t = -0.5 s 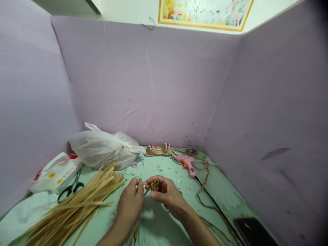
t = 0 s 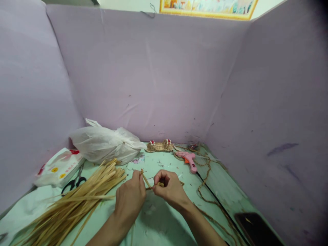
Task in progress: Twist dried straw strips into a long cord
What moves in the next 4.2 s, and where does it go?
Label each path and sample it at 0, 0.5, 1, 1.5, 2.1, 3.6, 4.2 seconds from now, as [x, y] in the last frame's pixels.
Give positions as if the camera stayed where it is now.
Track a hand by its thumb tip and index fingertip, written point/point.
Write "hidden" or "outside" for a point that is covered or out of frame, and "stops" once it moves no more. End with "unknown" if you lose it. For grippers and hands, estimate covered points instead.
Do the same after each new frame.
long twisted straw cord: [151, 188] [151, 187] [151, 179] [161, 171] [136, 186] [149, 185] [145, 191]
left hand: [140, 176]/[140, 178] [141, 175]/[140, 177] [130, 169]/[129, 172] [106, 156]/[107, 160] [116, 175]/[117, 179] [131, 183]/[130, 187] [137, 180]/[138, 182]
right hand: [156, 189]/[156, 185] [157, 191]/[157, 185] [166, 178]/[174, 175] [189, 169]/[187, 170] [146, 187]/[142, 191] [150, 184]/[147, 186] [146, 192]/[148, 198]

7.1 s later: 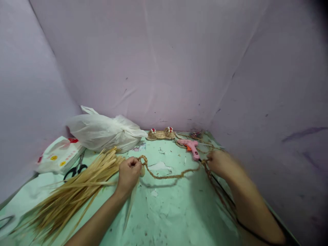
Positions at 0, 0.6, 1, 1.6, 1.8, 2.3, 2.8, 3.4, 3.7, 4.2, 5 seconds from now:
long twisted straw cord: [167, 177] [161, 152] [161, 159] [162, 157] [162, 158] [162, 158] [162, 151] [159, 151] [159, 151] [161, 151] [160, 154]
left hand: [139, 165]/[139, 169] [156, 150]/[157, 154] [159, 152]/[158, 154] [155, 153]/[155, 156] [155, 155]/[156, 158] [155, 158]/[154, 159] stops
right hand: [206, 163]/[205, 164] [165, 161]/[164, 165] [162, 166]/[163, 167] [168, 168]/[166, 169] [168, 170]/[167, 171] [168, 172]/[167, 173] [165, 145]/[166, 149] [162, 150]/[159, 150] [165, 153]/[160, 149] [164, 155]/[164, 157] [163, 160]/[162, 163]

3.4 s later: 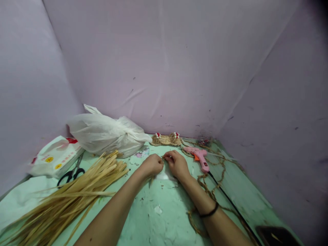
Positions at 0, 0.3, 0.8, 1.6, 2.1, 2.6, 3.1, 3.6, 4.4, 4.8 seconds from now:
left hand: [159, 168]/[160, 170] [160, 168]/[160, 169] [160, 169]/[160, 170] [160, 168]/[161, 170] [161, 167]/[157, 167] [163, 166]/[162, 168] [163, 167]/[162, 168] [160, 166]/[158, 168] [165, 167]/[167, 169] [166, 168]/[163, 166]
right hand: [167, 158]/[164, 158] [170, 161]/[165, 157] [170, 164]/[169, 166] [169, 170]/[166, 172] [174, 163]/[172, 163] [161, 167]/[162, 165] [166, 166]/[164, 169] [165, 166]/[164, 167] [166, 168]/[166, 169] [170, 167]/[168, 168]

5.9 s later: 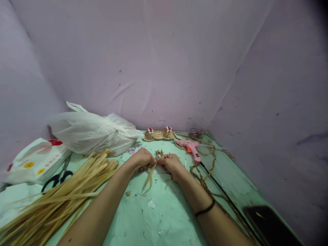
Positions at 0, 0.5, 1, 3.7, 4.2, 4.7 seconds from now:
left hand: [154, 163]/[153, 165] [151, 162]/[148, 163] [160, 171]/[160, 171] unknown
right hand: [159, 162]/[161, 164] [159, 162]/[160, 163] [161, 163]/[161, 163] [119, 169]/[119, 169] [106, 172]/[104, 172] [66, 208]/[72, 210]

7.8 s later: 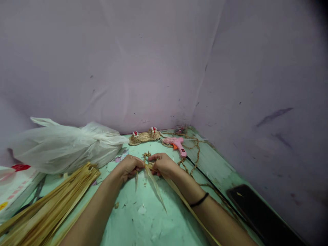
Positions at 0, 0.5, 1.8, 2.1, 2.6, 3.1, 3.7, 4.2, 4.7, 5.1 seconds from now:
flat dried straw strip: [183, 202] [178, 198] [179, 199] [173, 200] [133, 208] [126, 208] [127, 208] [124, 213] [121, 220] [122, 217]
left hand: [145, 165]/[140, 167] [145, 165]/[140, 167] [145, 165]/[141, 168] [144, 168]/[143, 169] [144, 166]/[146, 167] [144, 166]/[141, 168] [144, 166]/[145, 168] [145, 168]/[144, 171] [149, 162]/[146, 168] [150, 166]/[149, 170]
right hand: [153, 170]/[147, 163] [152, 162]/[151, 162] [150, 168]/[149, 169] [149, 166]/[149, 167] [144, 163]/[147, 162] [148, 165]/[149, 164] [149, 166]/[148, 167] [149, 166]/[148, 167] [151, 167]/[148, 166] [149, 169]/[148, 167]

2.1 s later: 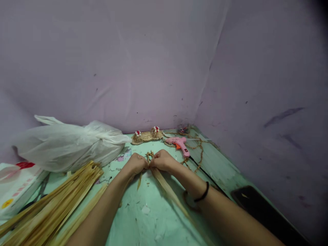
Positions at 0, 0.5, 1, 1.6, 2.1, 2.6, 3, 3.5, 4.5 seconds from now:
flat dried straw strip: [176, 200] [136, 208] [129, 207] [130, 208] [127, 213] [124, 219] [125, 216] [122, 217] [125, 217]
left hand: [147, 168]/[145, 168] [147, 165]/[149, 166] [147, 166]/[144, 168] [147, 166]/[148, 168] [148, 168]/[147, 171] [151, 162]/[149, 167] [153, 166]/[152, 169] [149, 169]/[149, 171] [148, 168]/[149, 168]

